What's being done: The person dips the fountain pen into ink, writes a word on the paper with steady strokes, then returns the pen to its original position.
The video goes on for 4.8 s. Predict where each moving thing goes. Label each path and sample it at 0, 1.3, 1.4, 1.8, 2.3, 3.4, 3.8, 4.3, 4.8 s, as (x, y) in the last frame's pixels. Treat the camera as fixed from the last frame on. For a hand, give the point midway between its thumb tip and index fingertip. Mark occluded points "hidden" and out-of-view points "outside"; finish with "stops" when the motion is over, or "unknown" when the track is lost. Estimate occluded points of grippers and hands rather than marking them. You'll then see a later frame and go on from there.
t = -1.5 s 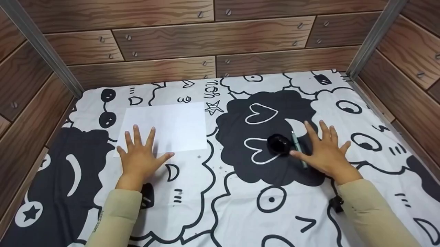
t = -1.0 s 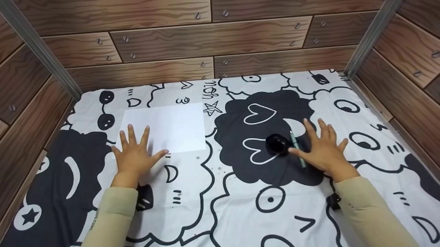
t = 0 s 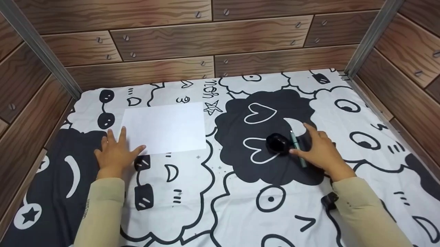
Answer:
white sheet of paper: (162, 128) (162, 128) (162, 128) (162, 128) (164, 128) (166, 128) (170, 130) (178, 135) (193, 143)
left hand: (144, 139) (135, 142) (135, 141) (136, 140) (133, 141) (132, 140) (136, 142) (145, 145) (158, 151)
right hand: (301, 139) (301, 147) (301, 147) (301, 148) (302, 148) (304, 147) stops

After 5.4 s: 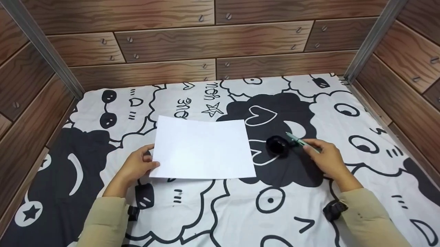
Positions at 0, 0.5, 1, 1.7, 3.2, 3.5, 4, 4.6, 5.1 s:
white sheet of paper: (202, 149) (207, 152) (210, 156) (212, 159) stops
left hand: (165, 157) (170, 161) (173, 164) (176, 169) (175, 171) (174, 170) (179, 171) (181, 175) (181, 175)
right hand: (306, 146) (308, 143) (309, 142) (306, 142) (297, 145) (297, 144) (296, 145) (292, 143) (290, 145)

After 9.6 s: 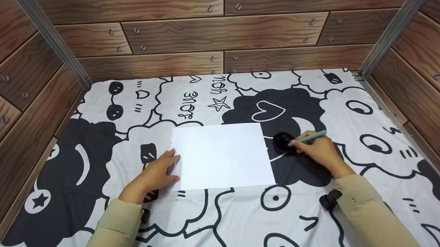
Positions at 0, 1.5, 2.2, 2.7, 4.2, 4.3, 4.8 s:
green fountain pen: (307, 139) (302, 132) (275, 130) (254, 129) (234, 137) (234, 137) (239, 136)
right hand: (297, 145) (291, 136) (265, 136) (247, 136) (231, 144) (231, 144) (236, 144)

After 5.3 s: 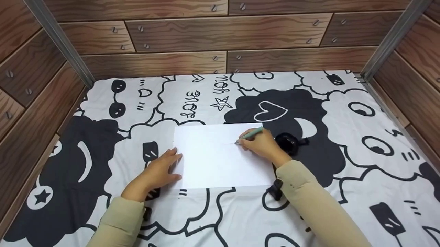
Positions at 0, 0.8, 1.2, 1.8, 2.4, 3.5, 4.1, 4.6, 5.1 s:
green fountain pen: (249, 135) (258, 135) (257, 131) (247, 131) (247, 133) (242, 142) (234, 145) (243, 137) (246, 137)
right hand: (245, 143) (254, 142) (251, 137) (243, 138) (243, 140) (238, 151) (231, 153) (239, 145) (243, 144)

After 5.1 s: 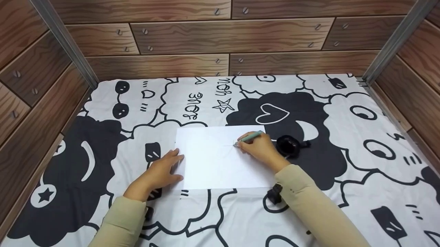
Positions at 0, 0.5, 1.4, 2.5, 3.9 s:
green fountain pen: (247, 139) (249, 140) (254, 147) (262, 151) (281, 140)
right hand: (244, 146) (246, 147) (250, 152) (257, 157) (271, 141)

